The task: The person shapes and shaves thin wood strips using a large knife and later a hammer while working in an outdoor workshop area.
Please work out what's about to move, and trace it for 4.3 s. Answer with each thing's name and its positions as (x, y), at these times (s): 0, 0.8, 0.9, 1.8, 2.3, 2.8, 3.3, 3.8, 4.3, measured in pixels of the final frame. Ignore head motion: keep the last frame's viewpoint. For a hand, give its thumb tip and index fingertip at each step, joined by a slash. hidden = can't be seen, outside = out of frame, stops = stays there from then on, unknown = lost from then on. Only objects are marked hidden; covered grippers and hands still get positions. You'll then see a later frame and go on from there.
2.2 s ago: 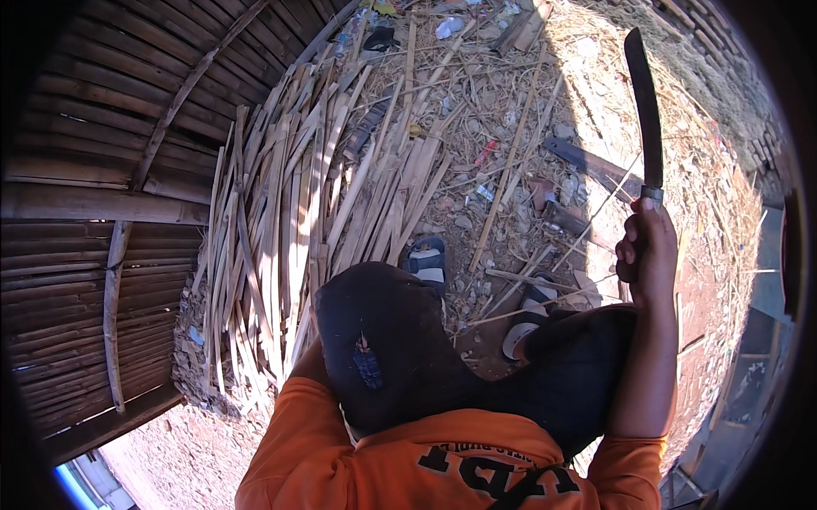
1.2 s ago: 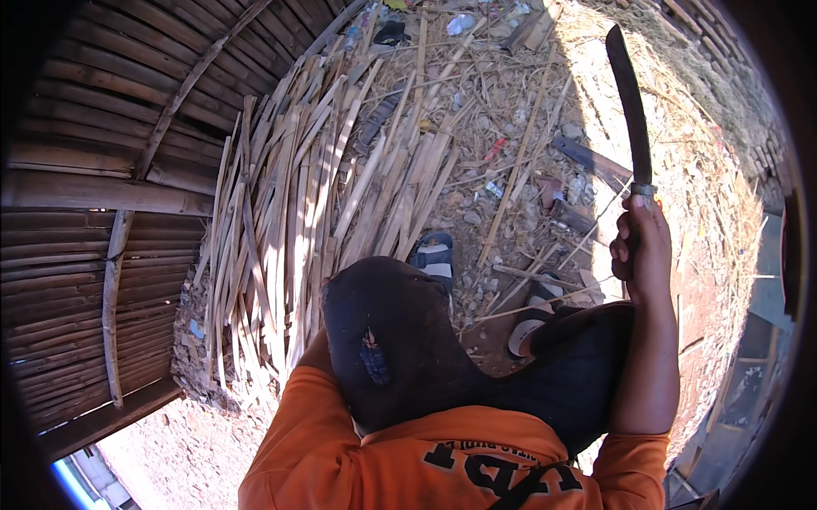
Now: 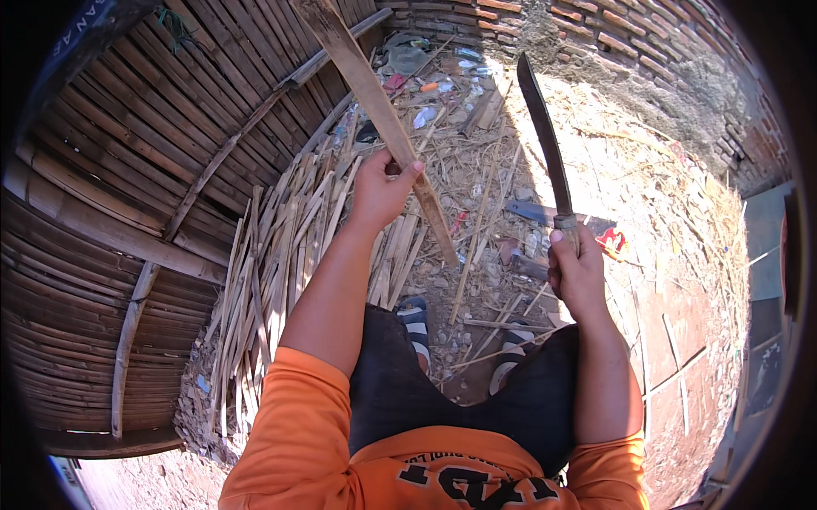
machete with wooden handle: (555, 166) (554, 96) (556, 86) (485, 165) (450, 187) (410, 212) (413, 236) (409, 238) (474, 207)
flat bamboo strip: (398, 143) (435, 126) (437, 124) (403, 147) (376, 187) (359, 188) (360, 193) (355, 197) (359, 192)
left hand: (420, 168)/(410, 160) (451, 182)/(437, 178) (452, 182)/(438, 178) (371, 46)/(387, 38) (203, 129)/(299, 119) (203, 141)/(287, 134) (203, 137)/(281, 137) (204, 137)/(271, 144) (187, 161)/(268, 157)
right hand: (553, 233)/(552, 234) (557, 194)/(543, 185) (561, 180)/(546, 186) (504, 225)/(506, 235) (470, 254)/(478, 256) (435, 269)/(451, 268) (430, 285)/(447, 284) (429, 285)/(448, 284) (477, 234)/(474, 256)

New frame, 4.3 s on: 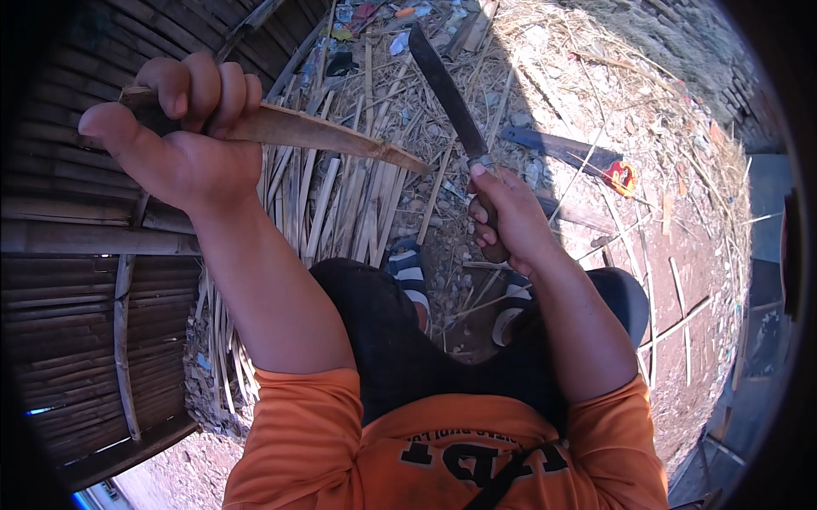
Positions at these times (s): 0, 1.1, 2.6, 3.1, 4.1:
machete with wooden handle: (470, 135) (407, 135) (382, 138) (419, 168) (394, 112)
flat bamboo strip: (306, 131) (317, 116) (298, 125) (285, 124) (291, 126)
left hand: (75, 161)/(173, 115) (127, 117)/(224, 96) (85, 143)/(184, 114) (96, 129)/(177, 108) (111, 122)/(175, 114)
right hand: (476, 168)/(473, 196) (432, 188)/(452, 195) (412, 200)/(435, 197) (433, 201)/(448, 214) (409, 173)/(423, 172)

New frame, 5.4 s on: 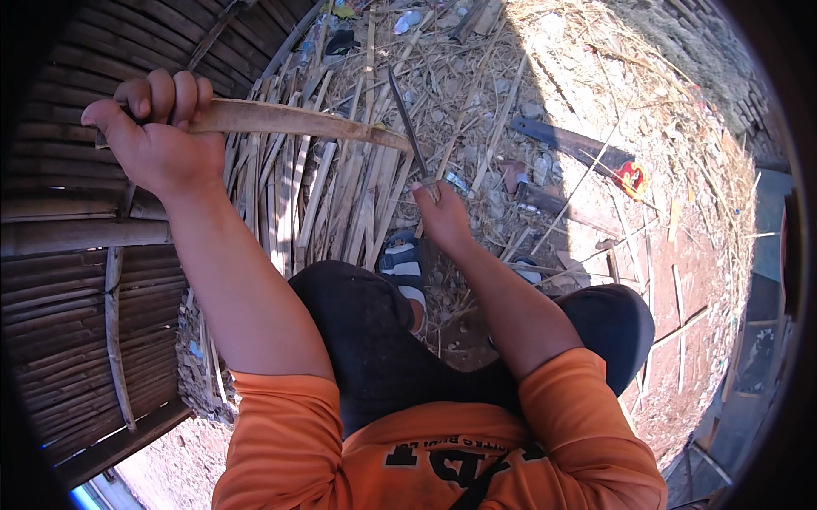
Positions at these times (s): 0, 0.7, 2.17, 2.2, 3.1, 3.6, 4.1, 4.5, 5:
machete with wooden handle: (412, 140) (422, 162) (405, 138) (401, 129) (394, 153) (432, 157) (442, 160) outside hidden
flat bamboo strip: (281, 119) (282, 116) (264, 131) (263, 133) (264, 132) (277, 127) (276, 131) (283, 114) (515, 205)
left hand: (81, 114)/(146, 112) (81, 108)/(150, 106) (29, 147)/(87, 144) (29, 150)/(87, 146) (61, 131)/(125, 121) (70, 115)/(132, 110) (71, 113)/(137, 109) (470, 129)/(383, 90) (593, 283)/(564, 219)
right hand: (414, 187)/(427, 191) (424, 201)/(435, 211) (403, 180)/(417, 184) (402, 180)/(416, 183) (410, 207)/(429, 203) (431, 190)/(433, 205) (441, 175)/(437, 194) outside unknown

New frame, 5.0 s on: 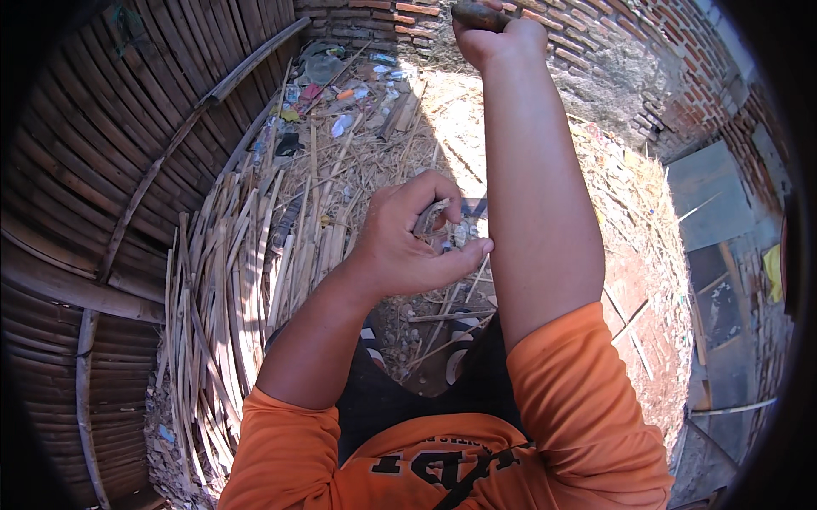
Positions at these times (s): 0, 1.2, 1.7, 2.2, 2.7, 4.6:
machete with wooden handle: (483, 15) (486, 9) (493, 15) (500, 19) (489, 27) (372, 256)
flat bamboo strip: (430, 219) (383, 240) (380, 241) (391, 245) (383, 242) (320, 197)
left hand: (481, 250)/(452, 217) (496, 257)/(481, 232) (501, 252)/(484, 231) (512, 286)/(493, 247) (503, 255)/(478, 224) (311, 139)/(274, 158)
right hand: (503, 15)/(496, 8) (528, 9)/outside (530, 11)/(511, 5) (532, 8)/(514, 6) (511, 17)/(495, 13) (383, 295)/(390, 283)

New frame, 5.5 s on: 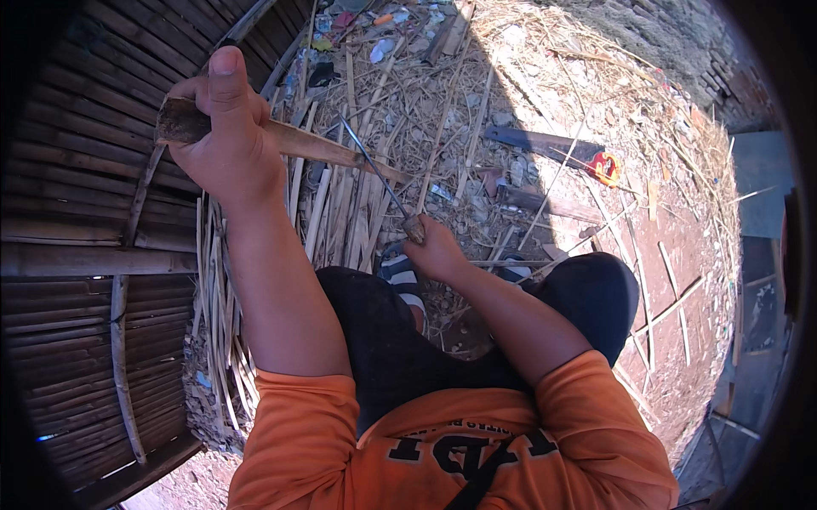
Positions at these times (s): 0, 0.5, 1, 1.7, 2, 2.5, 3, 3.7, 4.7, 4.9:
machete with wooden handle: (384, 182) (368, 174) (392, 176) (379, 153) (415, 195) (392, 182) (384, 144) (384, 161) (389, 158) (365, 183)
flat bamboo strip: (306, 145) (292, 145) (298, 144) (300, 146) (305, 143) (293, 147) (281, 135) (278, 145) (288, 139) (282, 144)
left hand: (228, 54)/(220, 104) (177, 81)/(200, 131) (186, 88)/(210, 121) (178, 104)/(211, 132) (182, 104)/(212, 133) (142, 120)/(191, 125) (133, 121)/(176, 91) (141, 102)/(172, 102) (153, 95)/(186, 95) (147, 103)/(181, 101)
right hand: (406, 242)/(413, 224) (403, 236)/(409, 218) (416, 234)/(424, 218) (408, 230)/(413, 214) (429, 241)/(438, 230) (407, 237)/(415, 222) (399, 220)/(407, 207) (400, 234)/(409, 216) (402, 227)/(412, 209) (392, 240)/(400, 222)

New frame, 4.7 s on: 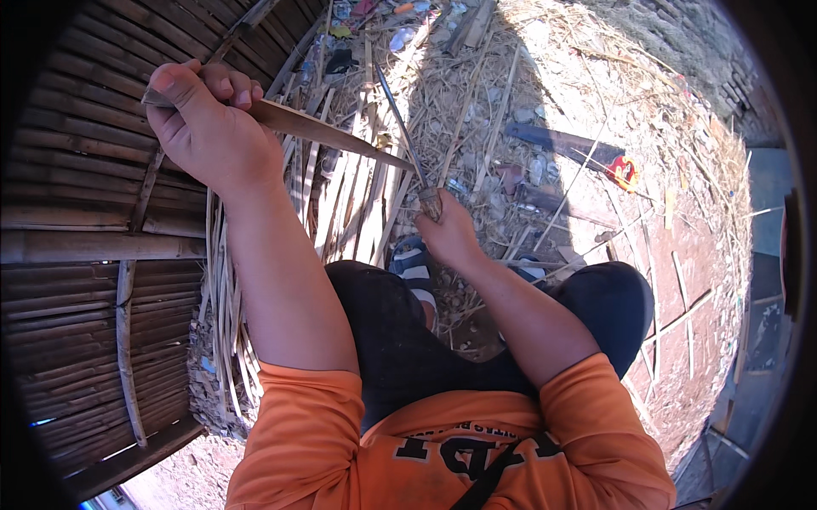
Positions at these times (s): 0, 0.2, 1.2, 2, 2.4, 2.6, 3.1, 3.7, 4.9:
machete with wooden handle: (408, 149) (383, 173) (520, 34) (626, 59) (603, 37) (573, 24) (569, 34) (397, 83) (273, 115)
flat bamboo strip: (304, 126) (297, 131) (330, 100) (446, 64) (483, 97) (483, 100) (508, 97) (437, 127) (438, 139)
left hand: (155, 76)/(193, 76) (149, 85)/(188, 83) (282, 33)/outside outside (502, 20)/outside (505, 30)/outside (474, 69)/(434, 39) (454, 196)/(459, 190) (248, 248)/(311, 247)
right hand: (419, 221)/(430, 203) (408, 234)/(417, 216) (527, 158)/(530, 142) (617, 159)/(612, 125) (618, 193)/(596, 137) (607, 201)/(581, 141) (593, 206)/(591, 108) (515, 184)/(521, 77) (600, 99)/(619, 62)

